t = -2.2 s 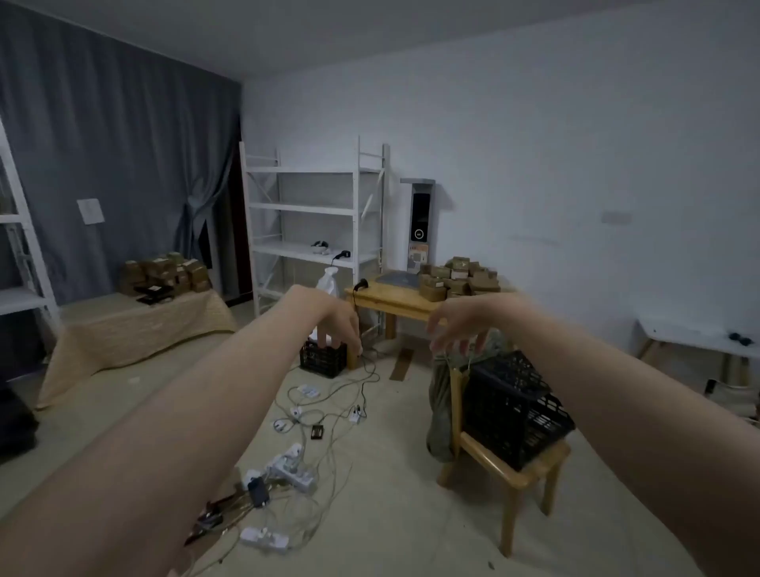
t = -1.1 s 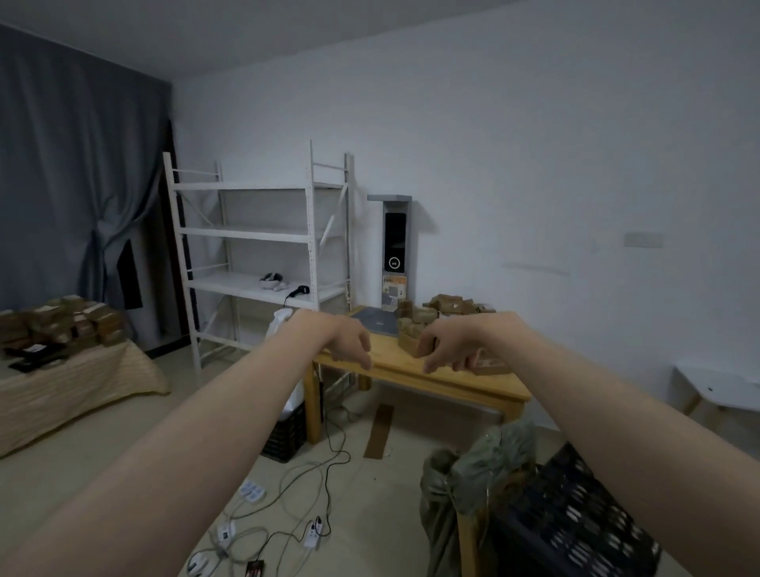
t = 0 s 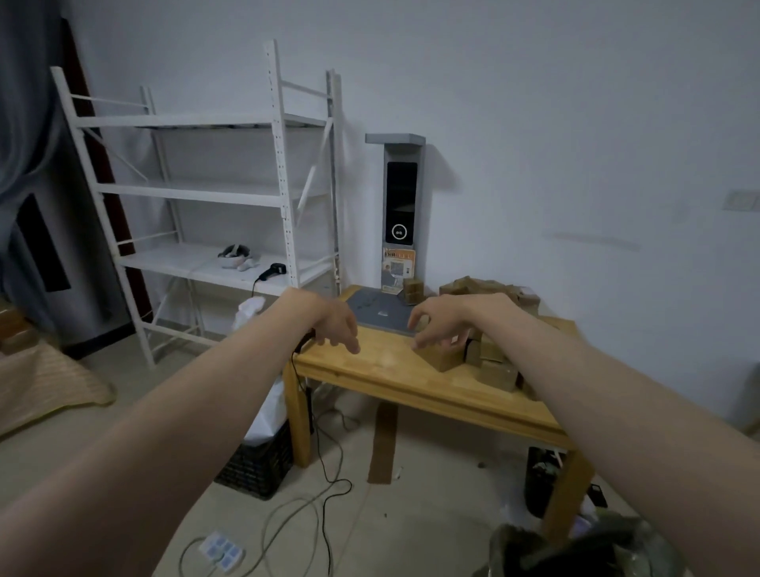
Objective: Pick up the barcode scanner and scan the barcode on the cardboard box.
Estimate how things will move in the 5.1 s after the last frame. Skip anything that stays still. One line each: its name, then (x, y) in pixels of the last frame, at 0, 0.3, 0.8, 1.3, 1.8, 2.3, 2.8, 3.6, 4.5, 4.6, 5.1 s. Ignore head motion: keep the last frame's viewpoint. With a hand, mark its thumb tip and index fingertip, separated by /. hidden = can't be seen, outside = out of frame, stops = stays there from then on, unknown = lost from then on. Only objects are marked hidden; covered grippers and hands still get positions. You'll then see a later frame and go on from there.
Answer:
cardboard box with blue lettering: hidden hidden (488, 291) (488, 291) (488, 291) (488, 291) (489, 290) (456, 272) (387, 294) (386, 297) (374, 316)
left hand: (361, 351)/(353, 336) (377, 313)/(370, 306) (411, 276)/(405, 275) (454, 260)/(452, 261) (475, 269)/(474, 270) (485, 269)/(478, 273) (487, 272)/(476, 283) (457, 256)/(454, 262) (388, 283)/(378, 288) (387, 287)/(377, 291) (374, 314)/(362, 313)
right hand: (412, 344)/(409, 325) (415, 308)/(413, 295) (443, 278)/(442, 273) (487, 266)/(489, 263) (509, 275)/(512, 273) (508, 278)/(509, 279) (493, 277)/(495, 289) (459, 265)/(461, 271) (392, 294)/(396, 295) (391, 297)/(395, 298) (378, 321)/(380, 321)

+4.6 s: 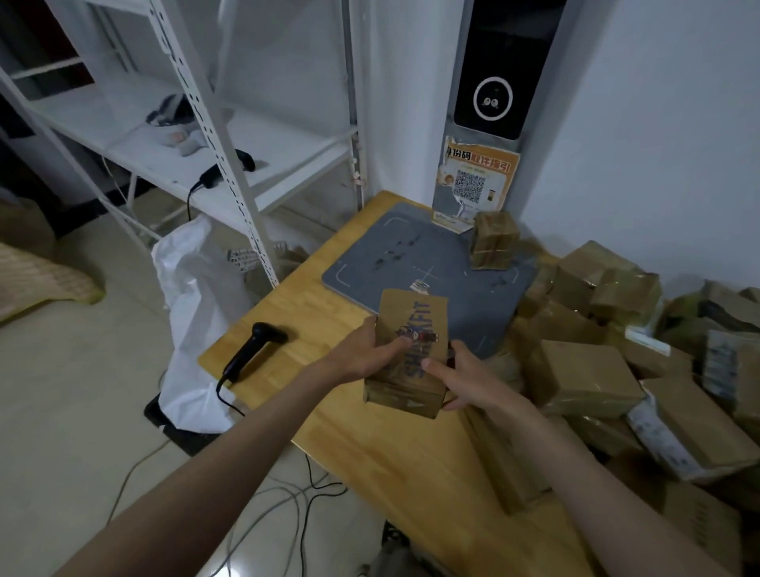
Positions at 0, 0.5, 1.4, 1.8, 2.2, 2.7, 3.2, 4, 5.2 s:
cardboard box with blue lettering: (407, 352) (380, 354) (331, 331) (352, 346) (350, 339) (350, 325) (338, 324) (337, 325) (355, 329)
black handheld barcode scanner: (252, 349) (252, 349) (252, 349) (252, 349) (252, 349) (252, 349) (261, 339) (280, 344) (390, 355)
left hand: (412, 335)/(388, 319) (380, 355)/(360, 331) (329, 349)/(324, 308) (350, 370)/(348, 327) (338, 360)/(337, 326) (330, 337)/(339, 329) (249, 351)/(243, 336) (267, 364)/(266, 350) (342, 352)/(339, 335)
right hand: (420, 358)/(433, 347) (386, 372)/(396, 358) (349, 350)/(373, 350) (367, 368)/(374, 355) (347, 387)/(363, 353) (352, 369)/(362, 335) (331, 374)/(333, 355) (272, 343)/(283, 344) (369, 346)/(371, 346)

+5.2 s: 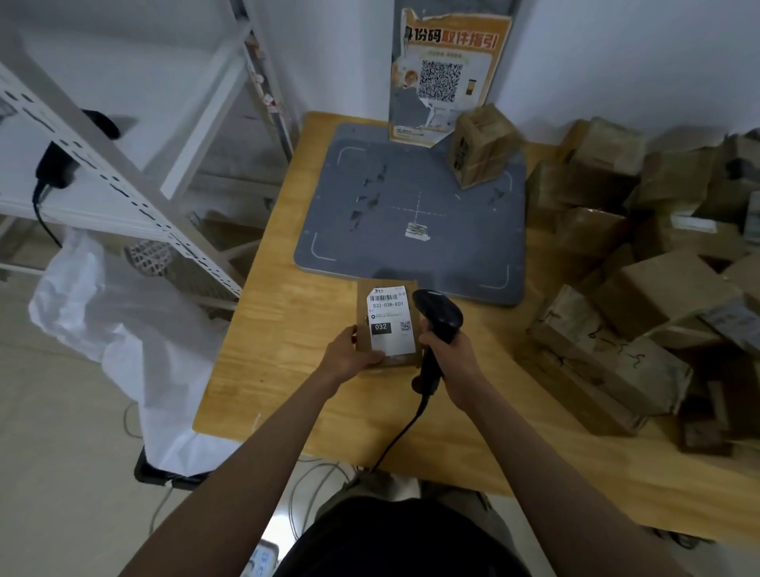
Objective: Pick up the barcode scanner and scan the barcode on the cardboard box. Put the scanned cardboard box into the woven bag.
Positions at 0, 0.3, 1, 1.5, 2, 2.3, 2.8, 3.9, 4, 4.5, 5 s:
cardboard box with blue lettering: (388, 322) (382, 330) (366, 348) (358, 355) (396, 365) (484, 411) (623, 521) outside outside outside hidden
black handheld barcode scanner: (436, 334) (438, 345) (426, 366) (429, 373) (465, 383) (536, 435) (662, 548) outside outside outside outside
left hand: (383, 356)/(362, 331) (373, 353)/(351, 330) (361, 371)/(335, 329) (357, 378)/(330, 334) (379, 387)/(360, 342) (458, 429)/(436, 375) (586, 550)/(558, 460) outside outside outside outside
right hand: (420, 341)/(419, 337) (419, 347)/(417, 341) (403, 358)/(402, 367) (405, 362)/(405, 372) (440, 388)/(443, 374) (510, 443)/(522, 425) (643, 569)/(645, 549) outside outside outside outside

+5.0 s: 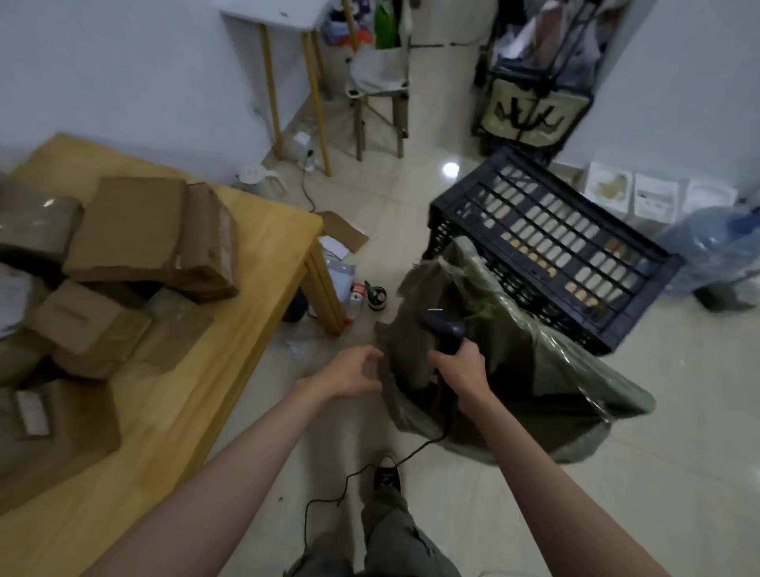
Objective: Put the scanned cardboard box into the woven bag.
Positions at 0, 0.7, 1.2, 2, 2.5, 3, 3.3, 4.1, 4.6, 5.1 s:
black handheld barcode scanner: (446, 341) (105, 340) outside outside outside outside outside outside outside outside
left hand: (382, 387)/(380, 353) (23, 449)/(11, 418) outside outside outside outside outside outside outside outside
right hand: (431, 357)/(435, 345) (104, 367)/(97, 350) outside outside outside outside outside outside outside outside

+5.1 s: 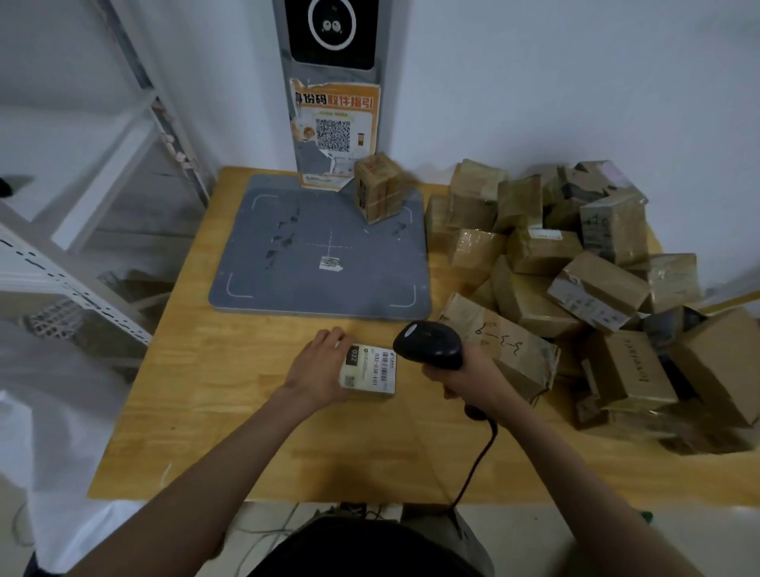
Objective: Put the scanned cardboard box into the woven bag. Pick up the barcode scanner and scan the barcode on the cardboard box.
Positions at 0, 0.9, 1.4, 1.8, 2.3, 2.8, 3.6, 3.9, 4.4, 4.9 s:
black handheld barcode scanner: (437, 355) (409, 345) (414, 347) (518, 369) outside outside outside outside outside (611, 408)
small taped cardboard box: (366, 370) (348, 330) (351, 330) (449, 353) (676, 518) outside hidden hidden hidden hidden
left hand: (351, 393)/(355, 334) (327, 346)/(340, 287) (323, 346)/(344, 286) (423, 377)/(448, 310) (633, 524)/(655, 427) outside outside outside (631, 480)/(634, 454) (489, 339)/(483, 313)
right hand: (428, 369)/(431, 365) (417, 356)/(411, 338) (423, 358)/(418, 345) (501, 376)/(504, 376) outside outside outside outside (729, 537)/(735, 527) (586, 396)/(596, 385)

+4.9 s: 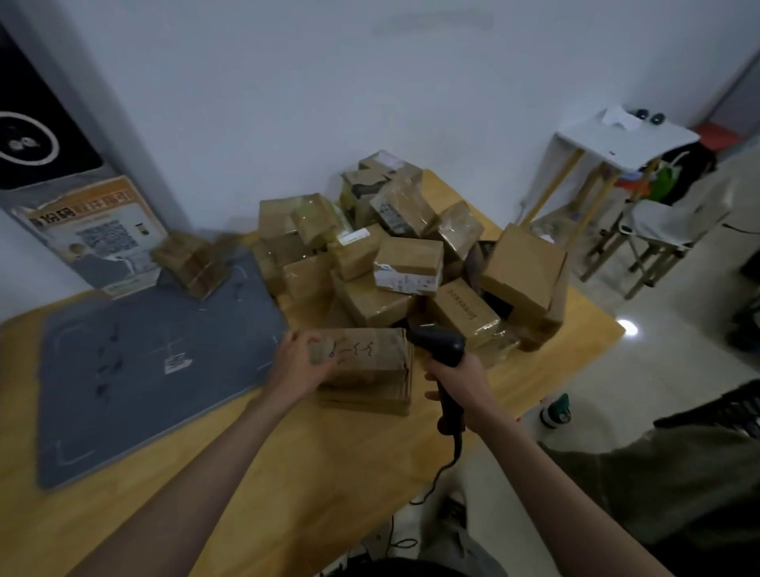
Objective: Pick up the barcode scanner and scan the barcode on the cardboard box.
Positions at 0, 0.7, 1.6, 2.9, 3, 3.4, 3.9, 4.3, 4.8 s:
black handheld barcode scanner: (444, 363) (435, 332) (446, 345) (420, 370) (420, 372) (412, 380) (442, 415) (621, 462) outside
long cardboard box with handwriting: (354, 356) (359, 348) (369, 349) (382, 342) (380, 342) (369, 346) (384, 372) (486, 415) (625, 477)
left hand: (334, 360)/(321, 339) (324, 335)/(302, 329) (342, 367)/(331, 336) (349, 372)/(337, 336) (347, 372)/(335, 336) (338, 377)/(322, 349) (346, 410)/(335, 375) (438, 435)/(436, 396) (617, 480)/(592, 416)
right hand: (423, 365)/(427, 351) (418, 332)/(422, 327) (427, 345)/(432, 337) (405, 381)/(405, 365) (406, 382)/(405, 368) (395, 389)/(396, 371) (420, 420)/(425, 396) (592, 445)/(602, 440) (735, 548)/(749, 552)

